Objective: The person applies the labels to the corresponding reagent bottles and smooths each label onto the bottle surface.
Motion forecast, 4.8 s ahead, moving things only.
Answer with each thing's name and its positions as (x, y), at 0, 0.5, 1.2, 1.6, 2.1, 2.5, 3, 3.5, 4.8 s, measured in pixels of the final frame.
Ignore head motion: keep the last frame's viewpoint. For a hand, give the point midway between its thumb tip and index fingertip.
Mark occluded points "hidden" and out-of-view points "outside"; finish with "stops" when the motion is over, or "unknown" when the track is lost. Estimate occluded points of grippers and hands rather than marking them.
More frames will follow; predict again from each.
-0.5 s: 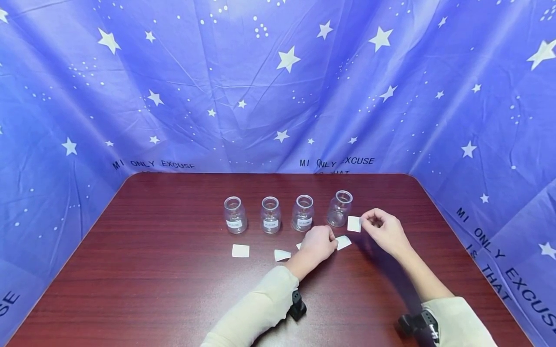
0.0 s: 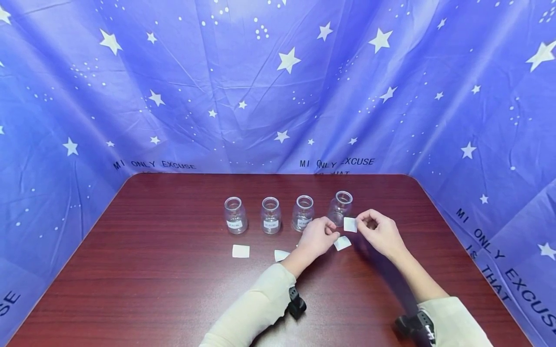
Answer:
small white adhesive label: (350, 225) (344, 224) (342, 224) (341, 222) (341, 221) (339, 219) (342, 223) (345, 226) (345, 221)
left hand: (341, 233) (342, 229) (342, 227) (343, 222) stops
right hand: (364, 222) (357, 225) (353, 227) (353, 230) (349, 232) (347, 232) (356, 222) (358, 227) (355, 222)

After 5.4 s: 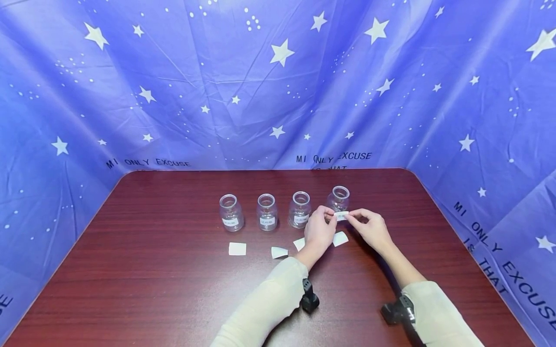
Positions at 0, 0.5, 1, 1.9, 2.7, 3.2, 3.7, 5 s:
left hand: (339, 216) (339, 216) (339, 215) (334, 209) stops
right hand: (352, 216) (352, 216) (352, 215) (352, 215) (349, 208) stops

